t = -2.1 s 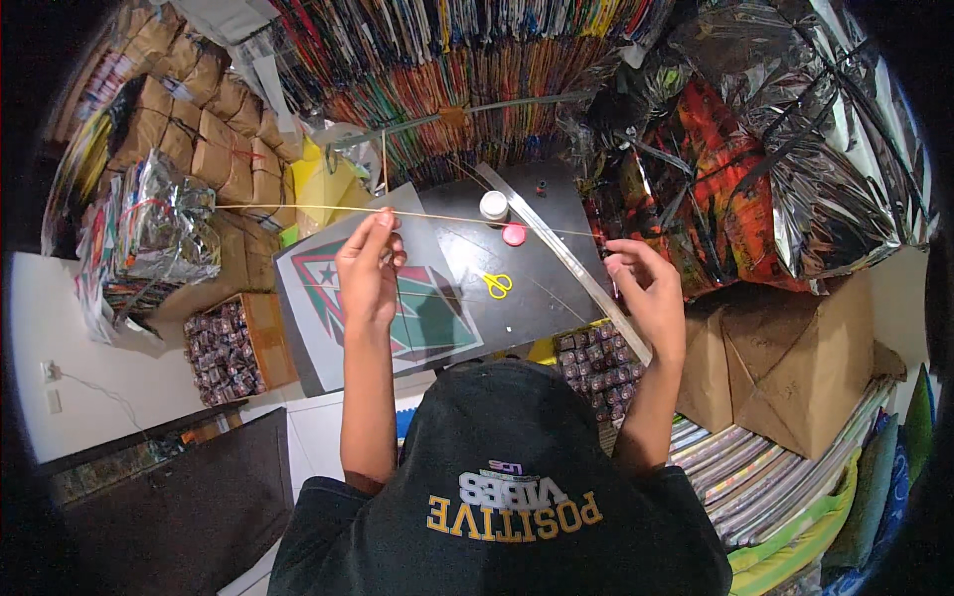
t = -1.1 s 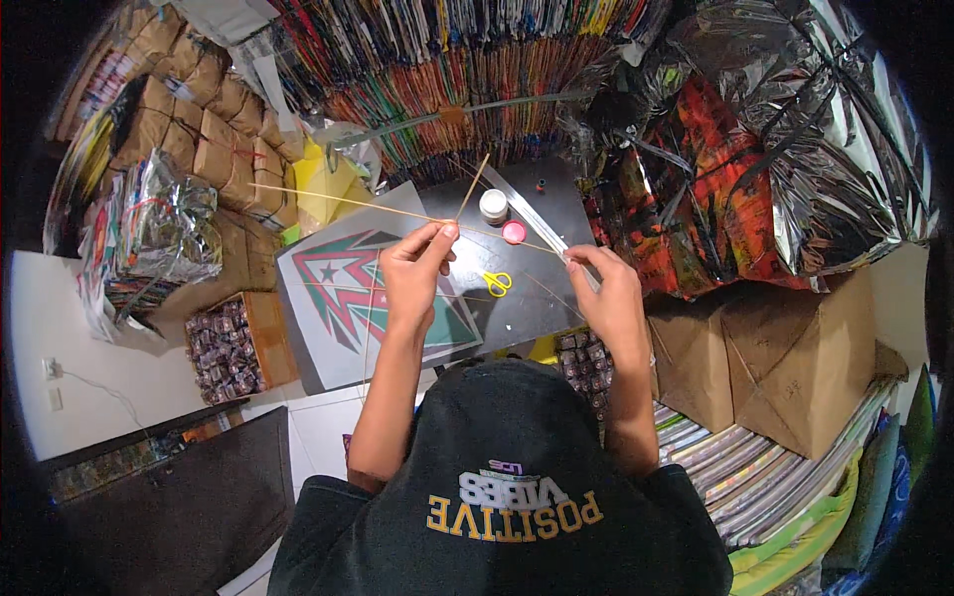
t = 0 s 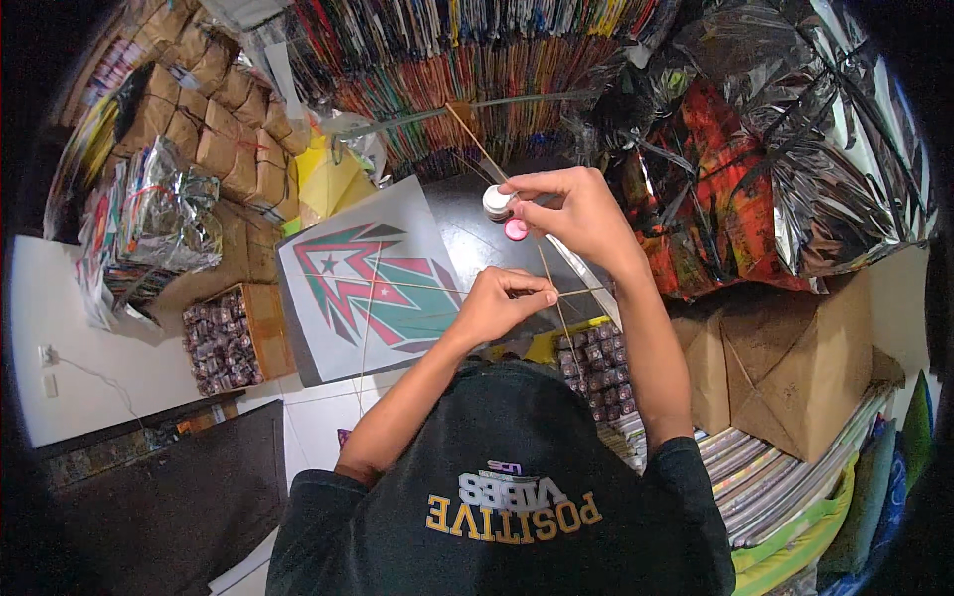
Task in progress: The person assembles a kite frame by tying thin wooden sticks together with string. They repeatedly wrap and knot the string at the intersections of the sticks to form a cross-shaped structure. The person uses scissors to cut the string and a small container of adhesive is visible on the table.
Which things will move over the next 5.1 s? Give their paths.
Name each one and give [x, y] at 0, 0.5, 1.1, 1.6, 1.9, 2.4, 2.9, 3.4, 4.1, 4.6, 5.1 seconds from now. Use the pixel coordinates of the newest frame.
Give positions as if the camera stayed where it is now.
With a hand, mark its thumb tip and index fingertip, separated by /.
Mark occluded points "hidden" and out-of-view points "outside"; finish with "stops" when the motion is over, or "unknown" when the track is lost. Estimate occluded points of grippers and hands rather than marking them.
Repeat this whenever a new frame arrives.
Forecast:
crossed wooden stick kite frame: [555, 292] [511, 267] [490, 253] [428, 267] [430, 271] [431, 276] [433, 277] [449, 279] [506, 258] [434, 236] [432, 238]
thin string: hidden hidden [500, 265] [500, 269] hidden hidden hidden hidden [521, 247] [522, 231] [543, 224]
left hand: [551, 297]/[550, 294] [511, 272]/[512, 270] [485, 259]/[486, 256] [426, 273]/[429, 272] [426, 277]/[429, 276] [427, 280]/[429, 280] [429, 282]/[431, 283] [446, 285]/[448, 287] [502, 259]/[506, 261] [428, 242]/[435, 245] [426, 242]/[433, 246]
right hand: [521, 205]/[509, 187] [588, 172]/[596, 146] [520, 276]/[514, 267] [574, 275]/[572, 269] [565, 285]/[564, 278] [555, 285]/[555, 278] [560, 276]/[564, 274] [559, 243]/[557, 244] [540, 242]/[538, 236] [610, 236]/[608, 233] [659, 221]/[657, 222]

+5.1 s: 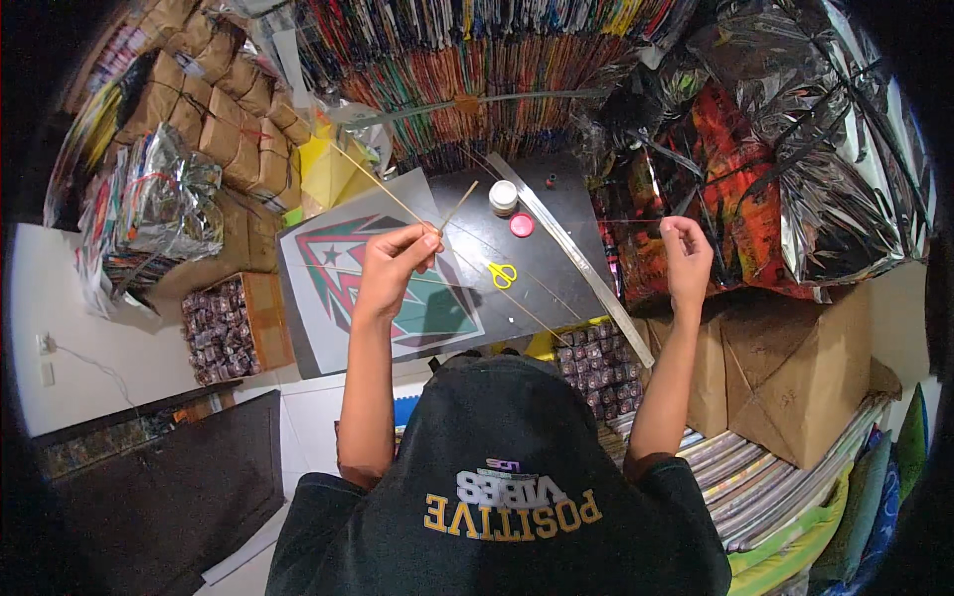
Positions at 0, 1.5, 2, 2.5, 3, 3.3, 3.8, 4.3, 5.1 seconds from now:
crossed wooden stick kite frame: [438, 232] [510, 236] [528, 243] [522, 238] [537, 246] [540, 245] [541, 241] [539, 244] [519, 260]
thin string: [552, 222] [534, 255] [532, 266] [536, 256] hidden hidden hidden hidden [555, 230]
left hand: [433, 236]/[439, 241] [500, 240]/[508, 239] [522, 248]/[528, 247] [515, 242]/[522, 236] [530, 250]/[540, 247] [533, 249]/[543, 248] [533, 245]/[543, 245] [535, 249]/[540, 247] [513, 266]/[512, 264]
right hand: [667, 224]/[664, 224] [555, 260]/[580, 198] [543, 277]/[569, 191] [545, 307]/[578, 194] [560, 294]/[577, 191] [565, 283]/[582, 186] [560, 266]/[573, 177] [566, 265]/[572, 181] [617, 242]/[598, 202]

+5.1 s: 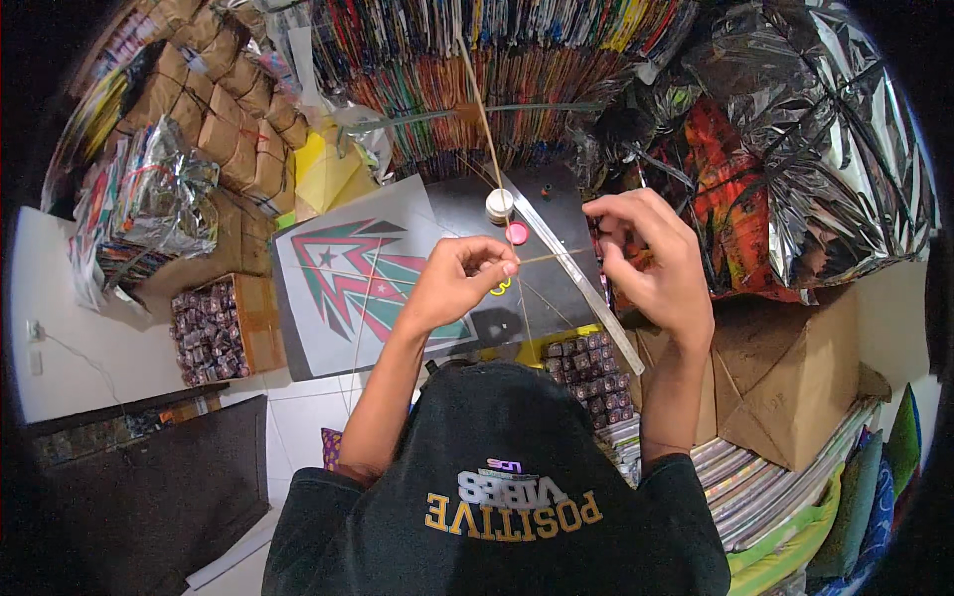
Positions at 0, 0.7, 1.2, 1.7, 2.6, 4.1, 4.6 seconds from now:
crossed wooden stick kite frame: [517, 262] [407, 210] [431, 196] [498, 202] [520, 242] [449, 203] [490, 213]
thin string: [555, 232] [515, 236] [508, 235] [500, 234] hidden hidden [490, 246]
left hand: [512, 268]/[511, 266] [404, 213]/[411, 209] [428, 201]/[437, 200] [496, 210]/[498, 205] [516, 247]/[517, 237] [441, 211]/[448, 207] [485, 223]/[490, 219]
right hand: [615, 243]/[598, 205] [628, 261]/[625, 257] [604, 269]/[606, 242] [515, 247]/[504, 219] [527, 254]/[506, 259] [554, 270]/[558, 233] [509, 265]/[497, 264]

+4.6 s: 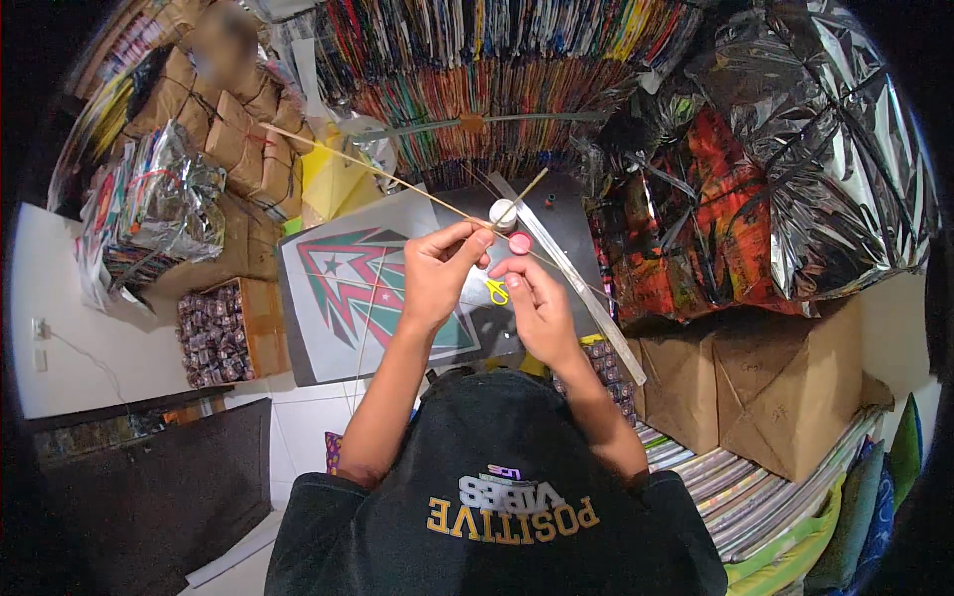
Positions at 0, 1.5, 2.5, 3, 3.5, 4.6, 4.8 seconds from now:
crossed wooden stick kite frame: [490, 226] [437, 214] [505, 272] [413, 238] [466, 230] [489, 262] [473, 276]
thin string: [490, 259] hidden hidden [505, 263] hidden hidden [530, 271]
left hand: [485, 236]/[491, 232] [430, 220]/[439, 216] [500, 281]/[501, 271] [411, 245]/[417, 244] [457, 236]/[463, 228] [485, 267]/[486, 261] [463, 276]/[465, 273]
right hand: [509, 278]/[498, 277] [563, 299]/[569, 264] [539, 263]/[515, 269] [603, 276]/[593, 287] [530, 278]/[533, 235] [550, 257]/[522, 258] [591, 258]/[579, 267]

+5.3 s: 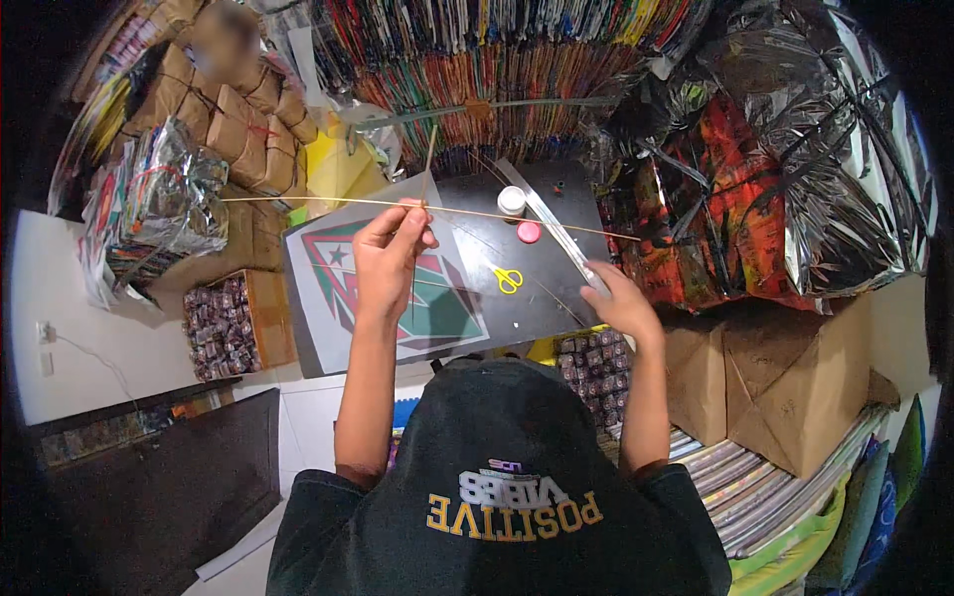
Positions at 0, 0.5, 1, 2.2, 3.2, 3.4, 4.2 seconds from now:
crossed wooden stick kite frame: [423, 207] [488, 223] [508, 256] [490, 232] [490, 232] [486, 234] [397, 213]
thin string: [516, 257] [493, 253] hidden [491, 253] [480, 274] [482, 274] [511, 241]
left hand: [418, 214]/[427, 207] [483, 233]/[486, 224] [499, 263]/[500, 257] [484, 240]/[488, 231] [477, 235]/[485, 231] [477, 238]/[485, 234] [391, 217]/[395, 208]
right hand: [587, 286]/[587, 263] [515, 267]/[500, 266] [539, 262]/[521, 277] [518, 272]/[497, 258] [493, 295]/[480, 302] [500, 296]/[486, 300] [629, 259]/[625, 261]

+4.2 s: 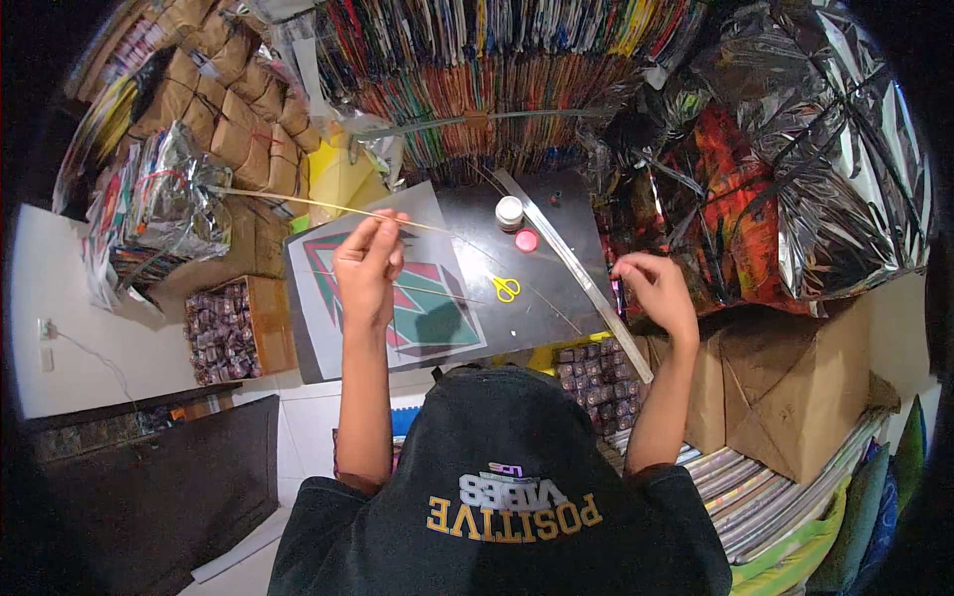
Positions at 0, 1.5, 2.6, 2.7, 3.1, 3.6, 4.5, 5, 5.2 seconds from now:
crossed wooden stick kite frame: [396, 221] [506, 277] [497, 220] [492, 222] [512, 253] [401, 244] [497, 245] [514, 275] [505, 296]
thin string: [507, 249] [554, 266] [505, 248] [501, 256] [510, 260] [520, 264] [500, 272] [532, 285] [544, 290]
left hand: [391, 224]/[395, 215] [498, 275]/[502, 273] [491, 226]/[498, 217] [486, 227]/[493, 220] [513, 261]/[518, 255] [397, 249]/[405, 241] [488, 248]/[496, 238] [510, 283]/[514, 277] [497, 294]/[503, 290]
right hand: [624, 267]/[620, 269] [610, 256]/[596, 262] [533, 276]/[517, 264] [531, 278]/[514, 274] [544, 268]/[521, 276] [644, 275]/[637, 284] [525, 289]/[508, 284] [554, 273]/[530, 274] [590, 279]/[578, 284]

